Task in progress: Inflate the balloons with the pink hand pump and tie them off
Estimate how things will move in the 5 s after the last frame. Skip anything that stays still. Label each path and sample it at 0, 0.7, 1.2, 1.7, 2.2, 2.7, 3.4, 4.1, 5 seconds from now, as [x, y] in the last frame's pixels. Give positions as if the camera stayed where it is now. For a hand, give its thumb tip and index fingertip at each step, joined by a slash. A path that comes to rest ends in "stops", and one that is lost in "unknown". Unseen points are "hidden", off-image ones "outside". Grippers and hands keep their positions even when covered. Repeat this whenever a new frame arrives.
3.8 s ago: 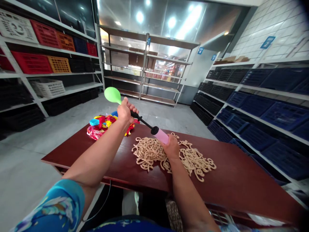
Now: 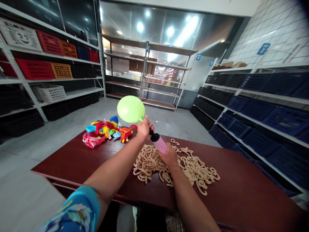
green balloon: [131, 110] [129, 103] [102, 80] [134, 107] [102, 69] [134, 106] [116, 91] [99, 68] [94, 70]
left hand: [148, 115]/[146, 124] [146, 114]/[145, 123] [131, 95]/[129, 107] [150, 117]/[148, 126] [135, 92]/[131, 105] [152, 117]/[150, 127] [145, 108]/[143, 119] [138, 95]/[135, 109] [137, 97]/[133, 110]

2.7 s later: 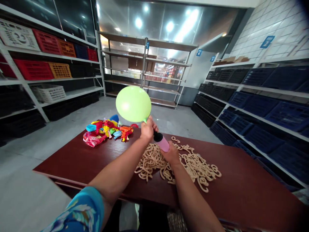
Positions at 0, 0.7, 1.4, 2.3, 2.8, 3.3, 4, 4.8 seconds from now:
green balloon: [133, 104] [114, 89] [94, 65] [90, 67] [128, 103] [78, 60] [112, 94] [125, 104]
left hand: [152, 115]/[150, 125] [144, 106]/[142, 117] [136, 93]/[134, 107] [135, 95]/[132, 109] [150, 116]/[148, 125] [136, 92]/[132, 106] [142, 107]/[139, 119] [146, 114]/[145, 124]

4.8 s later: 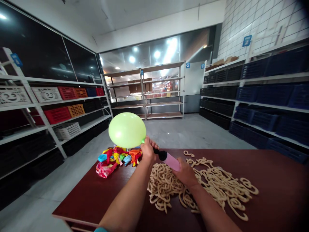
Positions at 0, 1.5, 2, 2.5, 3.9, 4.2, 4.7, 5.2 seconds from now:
pink hand pump: [168, 159] [168, 160] [167, 159] [168, 161] [209, 185] stops
green balloon: [127, 130] [109, 127] [110, 120] [109, 130] [142, 138] [150, 141] [158, 136] [129, 143]
left hand: [149, 134]/[149, 144] [139, 130]/[139, 140] [140, 131]/[139, 140] [143, 135]/[142, 145] [153, 164]/[151, 166] [155, 173]/[151, 172] [147, 164]/[148, 170] [130, 160]/[130, 164]
right hand: [174, 167]/[176, 161] [173, 167]/[176, 162] [172, 167]/[174, 160] [172, 169]/[175, 162] [150, 171]/[150, 163] [150, 171]/[147, 163] [146, 165]/[144, 163] [158, 173]/[153, 173]

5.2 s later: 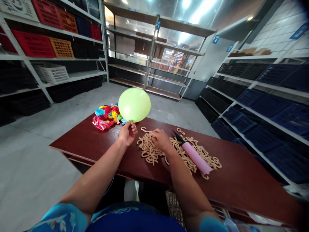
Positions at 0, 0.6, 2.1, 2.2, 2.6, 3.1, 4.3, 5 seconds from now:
green balloon: [134, 105] [135, 104] [181, 127] [178, 123] [145, 104] [175, 113] [158, 113] [156, 117]
beige hook: hidden [154, 127] hidden hidden hidden hidden [155, 135] [156, 135]
left hand: [132, 121]/[131, 124] [137, 121]/[139, 124] [152, 130]/[150, 135] [152, 130]/[150, 135] [155, 130]/[153, 133] [151, 132]/[149, 136] [153, 134]/[153, 138] [154, 134]/[154, 139]
right hand: [154, 138]/[150, 137] [158, 126]/[157, 126] [149, 125]/[143, 117] [152, 126]/[145, 119] [158, 130]/[152, 130] [153, 137]/[151, 136] [157, 134]/[156, 135] [156, 135]/[154, 134]

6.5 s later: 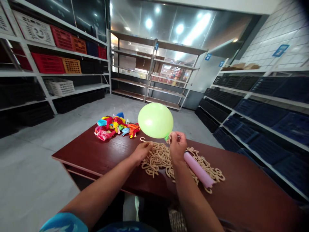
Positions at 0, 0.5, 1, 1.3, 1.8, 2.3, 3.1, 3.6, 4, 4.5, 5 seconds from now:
pink hand pump: [196, 168] [196, 168] [196, 168] [196, 168] [196, 168] [190, 159] [163, 159] [160, 151] [166, 143] [177, 142] [170, 144]
green balloon: [155, 121] [164, 111] [167, 120] [167, 120] hidden hidden hidden hidden hidden hidden hidden
orange balloon: [133, 128] [136, 127] [139, 128] [143, 135] [141, 136] [139, 138] [138, 135] [138, 135] [133, 131] [126, 112] [130, 116]
beige hook: [170, 137] [175, 126] [162, 128] hidden hidden hidden hidden hidden hidden hidden hidden
left hand: [154, 143]/[154, 148] [134, 129]/[134, 130] [136, 123]/[135, 124] [140, 135]/[140, 135] [144, 138]/[150, 142] [139, 133]/[139, 132] [139, 132]/[138, 130] [138, 129]/[140, 133] [141, 115]/[143, 127] [139, 101]/[142, 112] [146, 113]/[147, 123]
right hand: [174, 133]/[175, 133] [179, 122]/[180, 123] [157, 134]/[156, 133] [145, 138]/[144, 137] [143, 145]/[141, 147] [189, 164]/[195, 161] [164, 166]/[166, 154] [159, 157]/[161, 145] [162, 148]/[169, 136] [174, 148]/[177, 142] [170, 150]/[171, 145]

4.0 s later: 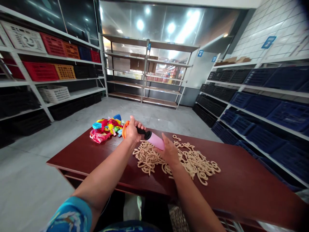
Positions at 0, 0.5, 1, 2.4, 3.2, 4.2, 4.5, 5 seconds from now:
pink hand pump: [154, 139] [166, 137] [161, 140] [162, 137] [158, 139] stops
orange balloon: [125, 131] [117, 112] [121, 117] [99, 97] [110, 108] [95, 99] [110, 104] [105, 99]
left hand: [132, 115]/[135, 126] [129, 101]/[133, 111] [138, 112]/[140, 122] [126, 98]/[126, 110] [134, 108]/[133, 119] [125, 103]/[125, 115] [133, 108]/[133, 119] [134, 105]/[132, 117]
right hand: [156, 146]/[162, 133] [169, 145]/[171, 139] [165, 147]/[166, 143] [166, 146]/[169, 140] [165, 147]/[167, 142] stops

